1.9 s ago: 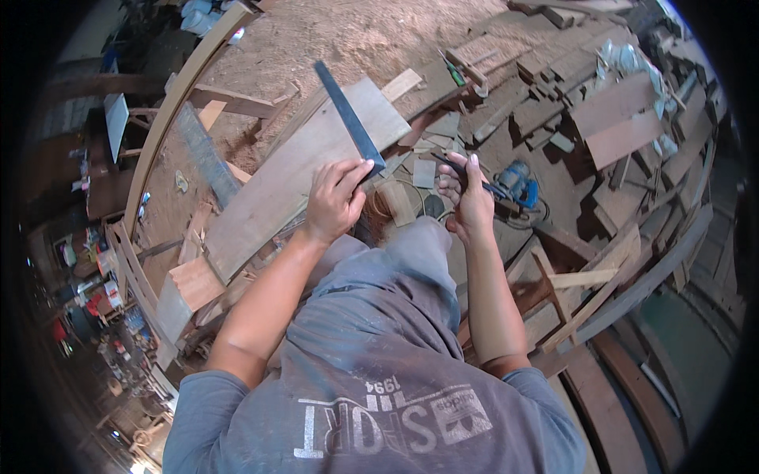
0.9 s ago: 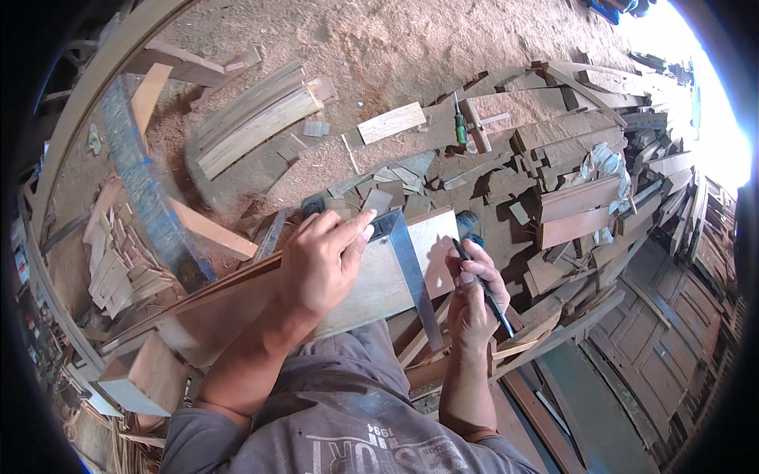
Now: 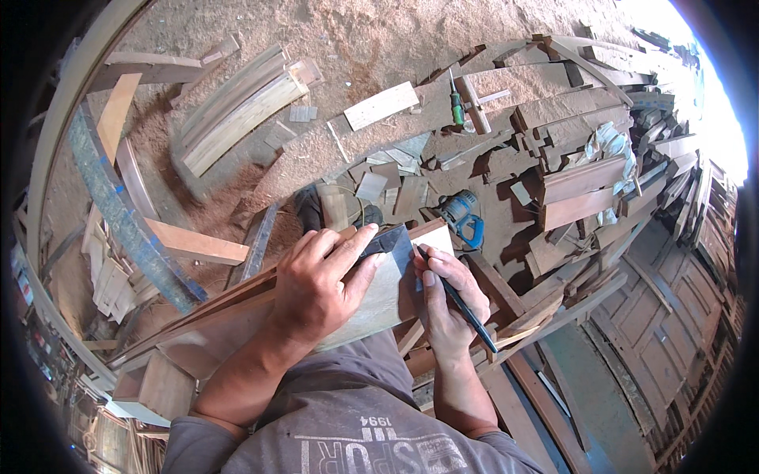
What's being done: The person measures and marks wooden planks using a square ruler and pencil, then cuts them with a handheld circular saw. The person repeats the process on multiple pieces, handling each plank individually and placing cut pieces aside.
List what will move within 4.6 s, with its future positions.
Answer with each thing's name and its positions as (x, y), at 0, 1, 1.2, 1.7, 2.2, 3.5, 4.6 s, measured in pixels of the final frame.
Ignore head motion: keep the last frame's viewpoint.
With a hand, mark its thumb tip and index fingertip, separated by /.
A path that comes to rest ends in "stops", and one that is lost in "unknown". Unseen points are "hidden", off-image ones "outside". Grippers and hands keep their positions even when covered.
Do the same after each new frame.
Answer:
steel try square with black handle: (404, 263) (412, 271) (416, 278) (165, 319) (209, 348) (212, 339) (250, 355)
black marking pen: (458, 300) (462, 344) (469, 376) (313, 370) (201, 287) (211, 285) (204, 361)
left hand: (372, 261)/(370, 226) (376, 249)/(373, 216) (375, 240)/(366, 207) (318, 430)/(248, 386) (247, 320)/(197, 306) (232, 310)/(208, 297) (257, 281)/(251, 282)
right hand: (427, 273)/(429, 261) (443, 320)/(443, 311) (451, 347)/(452, 342) (257, 349)/(249, 328) (201, 303)/(190, 296) (218, 303)/(205, 296) (213, 375)/(214, 363)

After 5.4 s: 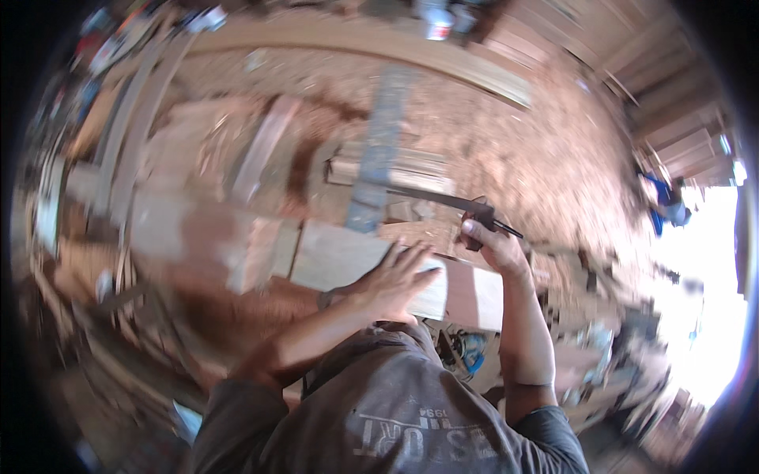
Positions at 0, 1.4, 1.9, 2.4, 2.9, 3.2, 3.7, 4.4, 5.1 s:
steel try square with black handle: (441, 200) (576, 435) (572, 307) (521, 333) (499, 301) (500, 302) (508, 299) (506, 289) (506, 304)
black marking pen: (505, 228) hidden (549, 365) (496, 366) (534, 345) (524, 338) (523, 333) (517, 325) (504, 377)
pale wooden plank: (391, 276) (575, 391) (566, 375) stops
left hand: (419, 316)/(438, 270) (421, 301)/(441, 251) (396, 308)/(425, 254) (476, 338)/(494, 324) (485, 264)/(490, 258) (490, 280)/(494, 265) (497, 284)/(501, 268) (494, 286)/(499, 270) (497, 280)/(500, 266)
right hand: (459, 223)/(462, 225) (590, 390)/(583, 395) (557, 345)/(552, 338) (475, 361)/(502, 347) (547, 346)/(531, 320) (516, 320)/(520, 316) (512, 314)/(519, 308) (505, 305)/(512, 298) (493, 355)/(499, 350)

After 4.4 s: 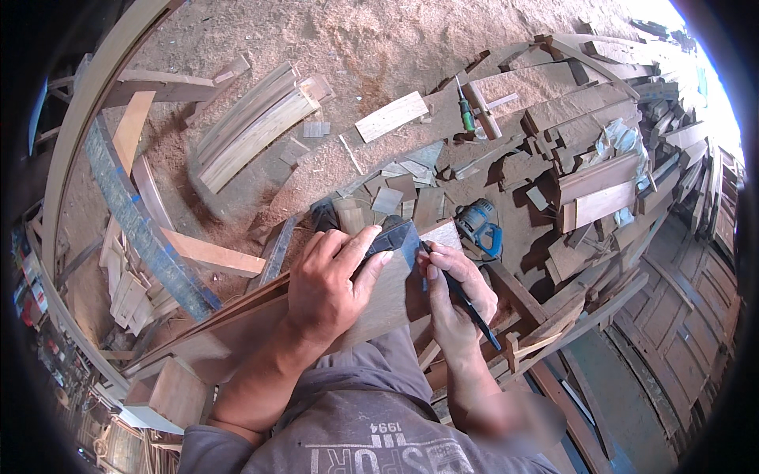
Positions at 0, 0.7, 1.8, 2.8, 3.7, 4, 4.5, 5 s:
steel try square with black handle: (410, 249) (423, 275) (214, 352) (223, 344) (225, 342) (226, 345) (262, 365) (228, 340)
black marking pen: (463, 297) (484, 361) (218, 297) (224, 291) (221, 289) (176, 263) (202, 354) (164, 301)
left hand: (384, 258)/(376, 228) (382, 247)/(372, 222) (276, 332)/(225, 315) (249, 311)/(214, 301) (250, 311)/(218, 299) (240, 307)/(215, 296) (259, 297)/(255, 295) (233, 301)/(216, 294)
right hand: (428, 267)/(433, 254) (456, 331)/(460, 326) (218, 312)/(209, 303) (228, 306)/(214, 301) (228, 308)/(213, 302) (192, 300)/(195, 292) (213, 374)/(216, 361) (172, 322)/(173, 306)

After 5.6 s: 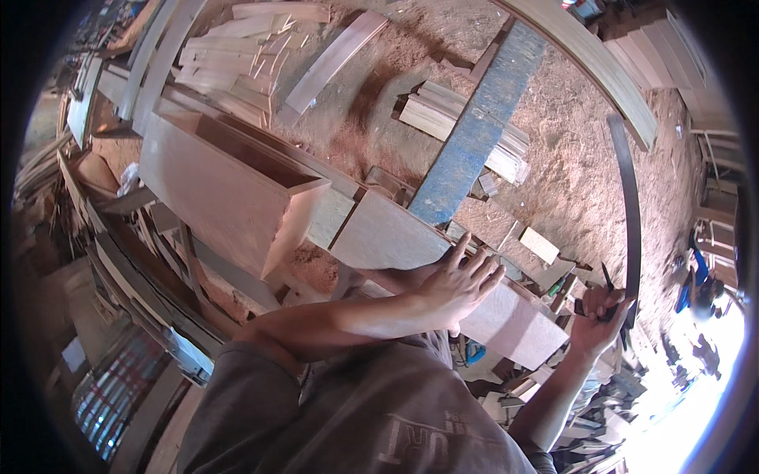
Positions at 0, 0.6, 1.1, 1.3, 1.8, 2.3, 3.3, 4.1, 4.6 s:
steel try square with black handle: (630, 231) (542, 290) (519, 398) (508, 416) (506, 457) (458, 469) (485, 433) stops
black marking pen: (607, 282) (533, 363) (484, 400) hidden hidden hidden (471, 424) stops
pinkish wooden plank: (445, 273) (454, 293) (525, 321) (514, 364) (541, 403) stops
stack of brown wooden planks: hidden hidden hidden hidden hidden hidden hidden (557, 386) (570, 396)
left hand: (455, 329)/(501, 268) (451, 341)/(500, 330) (516, 383)/(564, 379) (502, 367)/(537, 355) (477, 362)/(507, 353) (484, 390)/(506, 386) (524, 361)/(531, 349) (529, 376)/(539, 366) (556, 387)/(558, 379)
right hand: (623, 294)/(604, 296) (479, 366)/(525, 335) (485, 394)/(500, 387) (512, 405)/(505, 398) (520, 444)/(505, 443) (464, 457)/(456, 458) (475, 418)/(478, 429) stops

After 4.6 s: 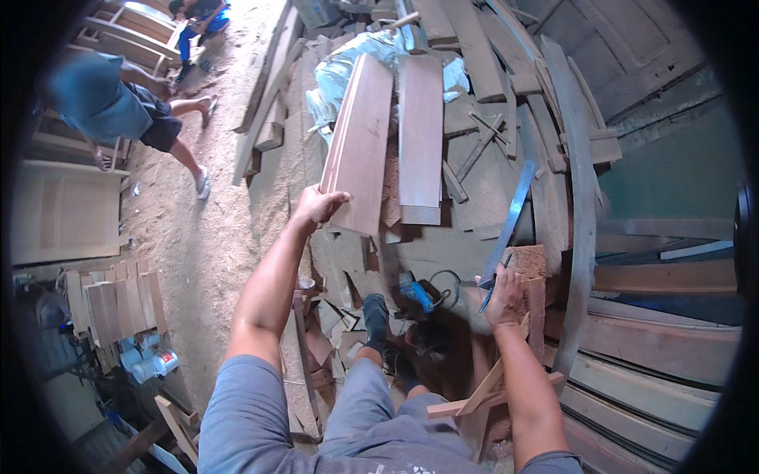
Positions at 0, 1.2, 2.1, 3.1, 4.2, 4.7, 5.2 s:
steel try square with black handle: (509, 228) (316, 457) (311, 446) hidden (351, 413) (298, 407) (302, 427)
black marking pen: (495, 284) (313, 454) (308, 442) (359, 414) hidden (326, 412) (339, 442)
brown wooden plank: (363, 142) (254, 451) (276, 451) (287, 431) (348, 214) stops
stack of brown wooden planks: (344, 136) (264, 454) (291, 455) (296, 458) (299, 462) (290, 462) (291, 459)
left hand: (347, 198)/(340, 197) outside/(324, 470) (273, 445)/(246, 426) (312, 459)/(272, 451) outside/(270, 455) outside/(268, 467) outside/(269, 473)
right hand: (479, 279)/(499, 261) (307, 463)/(316, 455) (317, 459)/(317, 443) (342, 429)/(352, 415) (363, 418)/(372, 418) (308, 424)/(316, 412) (317, 447)/(315, 427)

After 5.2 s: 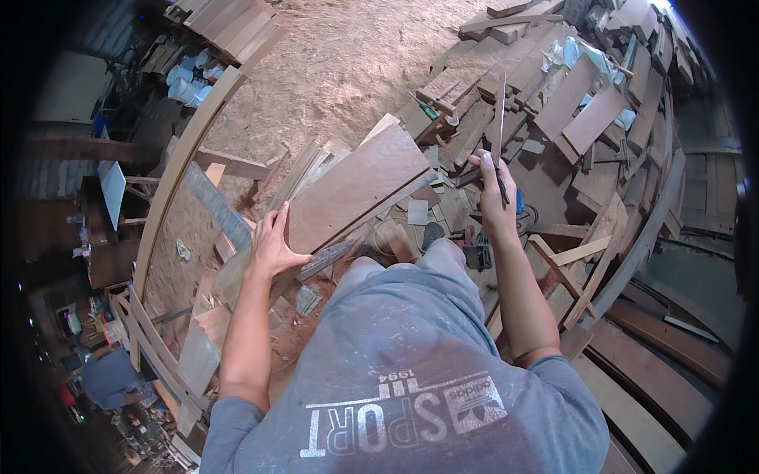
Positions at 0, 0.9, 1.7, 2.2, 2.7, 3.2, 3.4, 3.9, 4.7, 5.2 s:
steel try square with black handle: (498, 130) (381, 151) (380, 151) (380, 156) (385, 157) (386, 156) (386, 156) (370, 135) (382, 142) (284, 222)
black marking pen: (497, 175) (462, 213) (487, 234) (480, 233) (462, 252) (463, 251) (465, 239) (421, 150) (452, 177) (300, 218)
left hand: (311, 262)/(285, 200) (389, 211)/(402, 190) (388, 212)/(401, 192) (383, 211)/(397, 192) (386, 205)/(397, 187) unknown
right hand: (486, 157)/(476, 153) (449, 194)/(450, 185) (478, 210)/(466, 204) (469, 216)/(463, 204) (451, 235)/(449, 226) (453, 234)/(451, 225) (455, 222)/(452, 211) (404, 141)/(400, 139) (429, 174)/(422, 169) (287, 227)/(284, 224)

